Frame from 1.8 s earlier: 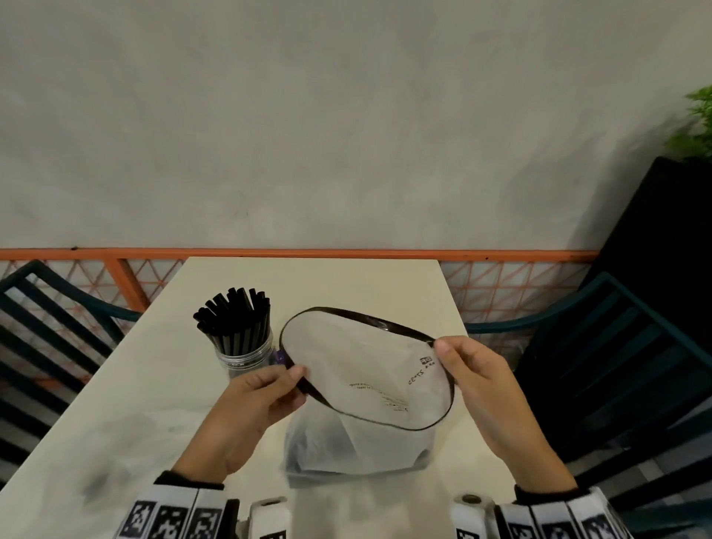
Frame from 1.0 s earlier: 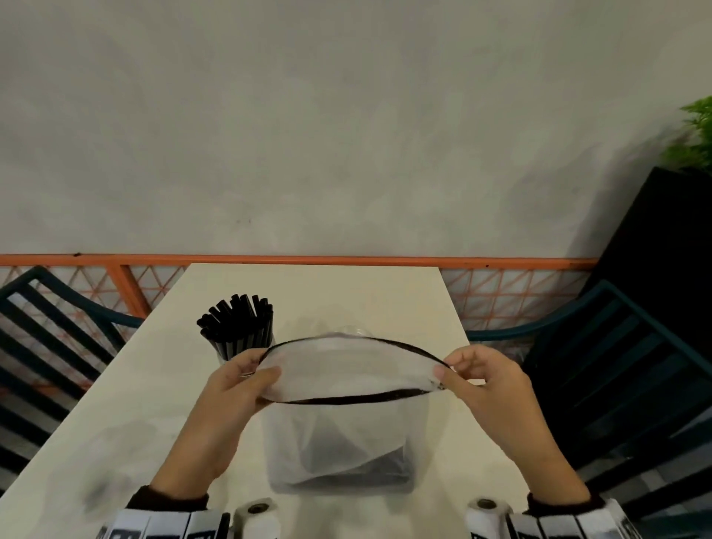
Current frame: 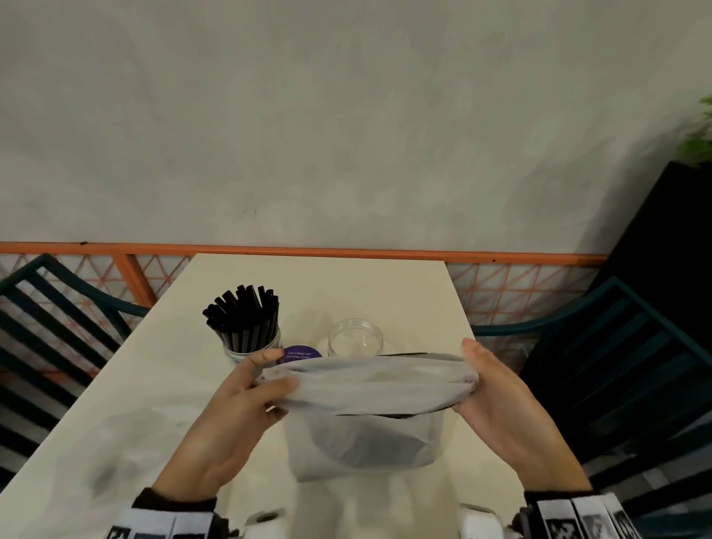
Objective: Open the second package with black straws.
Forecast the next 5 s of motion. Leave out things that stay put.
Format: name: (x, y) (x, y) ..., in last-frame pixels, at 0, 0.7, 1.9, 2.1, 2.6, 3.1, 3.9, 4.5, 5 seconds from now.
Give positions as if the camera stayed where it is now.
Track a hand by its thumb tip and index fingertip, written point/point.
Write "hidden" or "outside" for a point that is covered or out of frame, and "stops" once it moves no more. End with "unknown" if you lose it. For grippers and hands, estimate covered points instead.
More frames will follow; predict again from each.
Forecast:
translucent plastic zip bag: (367, 409) (339, 418) (364, 419) (376, 418) (361, 413) (363, 426) (362, 437) (360, 456) (370, 431)
bundle of thin black straws: (367, 445) (338, 458) (359, 472) (378, 458) (361, 445) (365, 461) (360, 465) (360, 491) (370, 447)
left hand: (299, 383)/(292, 355) (281, 379)/(273, 358) (287, 394)/(302, 396) (294, 389)/(299, 388) (292, 401)/(313, 382) (295, 402)/(281, 401) (302, 419)/(312, 409) (283, 424)/(262, 410) (311, 417)/(322, 413)
right hand: (454, 345)/(440, 340) (401, 389)/(413, 365) (437, 376)/(427, 363) (460, 384)/(426, 366) (433, 396)/(451, 375) (439, 382)/(437, 392) (431, 428)/(422, 416) (433, 431)/(441, 427) (432, 413)/(421, 415)

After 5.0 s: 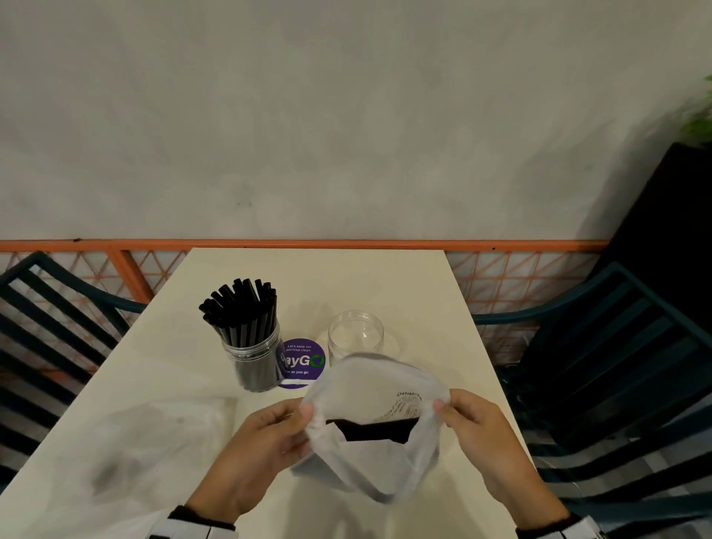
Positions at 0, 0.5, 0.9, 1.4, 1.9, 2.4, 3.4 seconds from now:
translucent plastic zip bag: (373, 422) (372, 430) (376, 455) (375, 447) (379, 440) (380, 470) (380, 470)
bundle of thin black straws: (373, 439) (370, 458) (376, 486) (373, 485) (377, 457) (377, 485) (382, 478)
left hand: (312, 410)/(323, 406) (313, 443)/(304, 395) (291, 431)/(284, 430) (311, 448)/(302, 425) (308, 435)/(319, 457) (305, 443)/(309, 448) (304, 461)/(327, 469)
right hand: (435, 404)/(424, 406) (454, 414)/(464, 407) (444, 395)/(429, 419) (450, 406)/(451, 414) (443, 428)/(445, 424) (465, 461)/(450, 462) (441, 446)/(441, 430)

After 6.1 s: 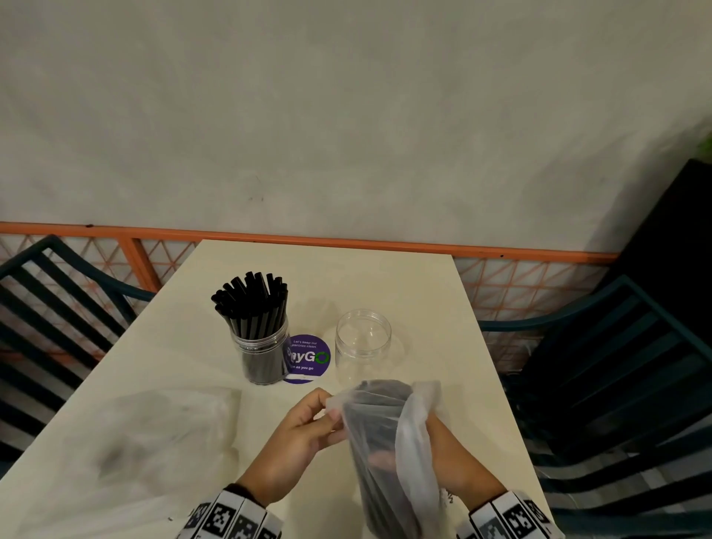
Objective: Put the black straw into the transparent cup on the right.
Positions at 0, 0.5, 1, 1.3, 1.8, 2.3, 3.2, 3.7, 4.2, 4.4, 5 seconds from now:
translucent plastic zip bag: (395, 450) (385, 456) (390, 456) (392, 453) (387, 450) (374, 455) (374, 465) (376, 474) (382, 433) (395, 437) (384, 428)
bundle of thin black straws: (389, 456) (402, 456) (418, 443) (418, 435) (418, 429) (410, 430) (407, 435) (395, 436) (389, 401) (392, 392) (381, 381)
left hand: (344, 408)/(340, 419) (348, 443)/(351, 418) (349, 442)/(363, 423) (367, 416)/(350, 437) (366, 428)/(386, 403) (359, 408)/(374, 414) (371, 389)/(375, 405) (342, 392)/(361, 399) (348, 411)/(329, 371) (352, 409)/(328, 407) (389, 416)/(362, 404)
right hand: (417, 444)/(438, 413) (385, 449)/(389, 413) (387, 461)/(399, 398) (381, 447)/(397, 391) (389, 441)/(410, 388) (391, 460)/(409, 410) (383, 473)/(411, 406) (435, 518)/(438, 439) (437, 436)/(427, 407) (434, 424)/(431, 417) (407, 417)/(421, 424)

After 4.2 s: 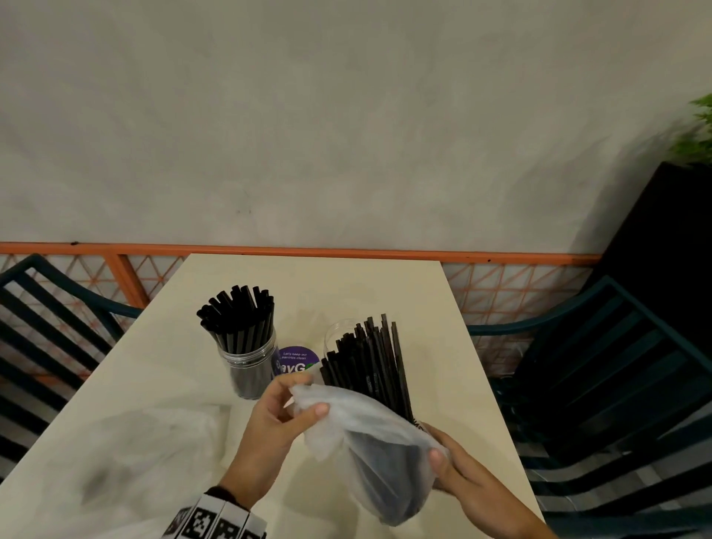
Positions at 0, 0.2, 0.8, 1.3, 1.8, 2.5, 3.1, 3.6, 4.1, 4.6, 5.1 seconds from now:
translucent plastic zip bag: (369, 445) (382, 447) (371, 439) (380, 426) (370, 420) (397, 448) (384, 462) (377, 464) (387, 468) (427, 408) (438, 281)
bundle of thin black straws: (376, 411) (379, 402) (368, 391) (368, 375) (368, 364) (397, 392) (389, 379) (388, 400) (388, 394) (391, 377) (394, 316)
left hand: (332, 423)/(315, 384) (337, 421)/(313, 421) (374, 427)/(348, 416) (375, 432)/(378, 416) (383, 433)/(382, 429) (390, 428)/(374, 376) (417, 387)/(392, 335) (401, 377)/(394, 365) (416, 403)/(409, 388) (372, 353)/(384, 322) (389, 342)/(355, 303)
right hand: (425, 444)/(415, 416) (422, 432)/(419, 425) (395, 426)/(409, 433) (402, 410)/(405, 406) (382, 445)/(384, 414) (414, 437)/(408, 421) (397, 432)/(389, 412) (393, 457)/(392, 406) (390, 462)/(395, 418) (436, 406)/(434, 384) (418, 308)/(410, 294)

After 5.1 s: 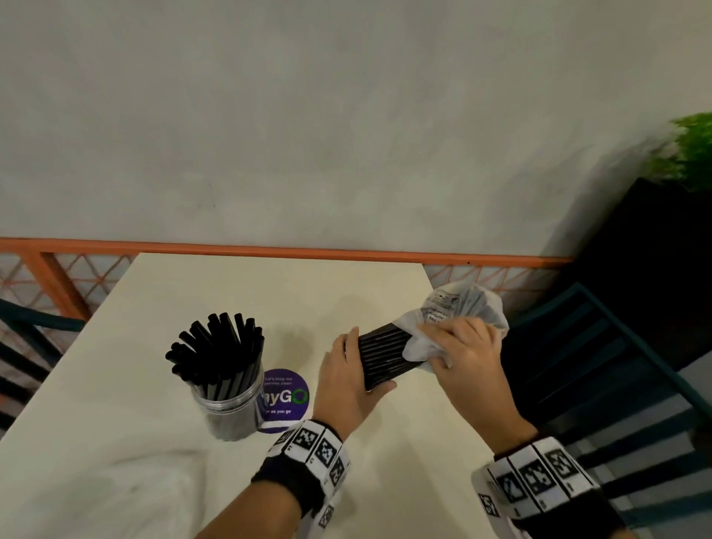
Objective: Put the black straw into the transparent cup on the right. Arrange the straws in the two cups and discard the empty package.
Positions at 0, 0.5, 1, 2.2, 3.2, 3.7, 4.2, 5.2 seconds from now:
translucent plastic zip bag: (458, 316) (413, 308) (382, 313) (297, 458) (173, 534) (90, 530) outside (99, 523)
bundle of thin black straws: (400, 347) (379, 356) (370, 378) (374, 367) stops
left hand: (401, 381)/(356, 330) (391, 389)/(346, 341) (364, 383)/(357, 327) (185, 506)/(185, 515) outside outside outside outside
right hand: (438, 348)/(424, 328) (390, 351)/(373, 345) (388, 379)/(343, 355) (393, 439)/(407, 459) outside/(246, 534) outside outside (386, 519)/(382, 498)

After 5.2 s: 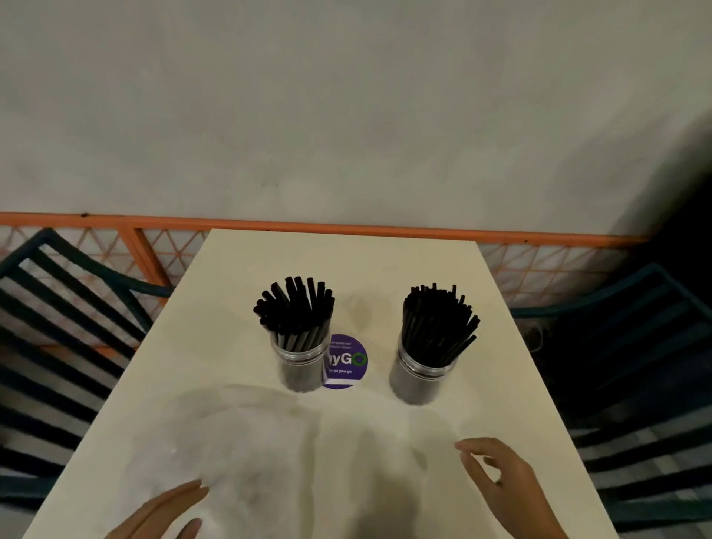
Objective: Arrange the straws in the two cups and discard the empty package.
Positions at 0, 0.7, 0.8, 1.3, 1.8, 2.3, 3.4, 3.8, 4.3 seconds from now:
bundle of thin black straws: (435, 331) (437, 322) (431, 317) (434, 321) (433, 314) (436, 318) (423, 315) stops
left hand: (234, 514)/(242, 486) (461, 353)/(402, 294) (460, 345)/(410, 282) (454, 349)/(419, 280) (458, 337)/(427, 300) (447, 359)/(410, 306) (322, 333)/(285, 279) (315, 339)/(286, 279) (314, 335)/(291, 290)
right hand: (449, 465)/(447, 446) (433, 350)/(445, 293) (417, 342)/(431, 289) (420, 355)/(443, 294) (416, 332)/(424, 297) (419, 351)/(438, 306) (278, 335)/(297, 281) (275, 344)/(305, 277) (278, 348)/(304, 294)

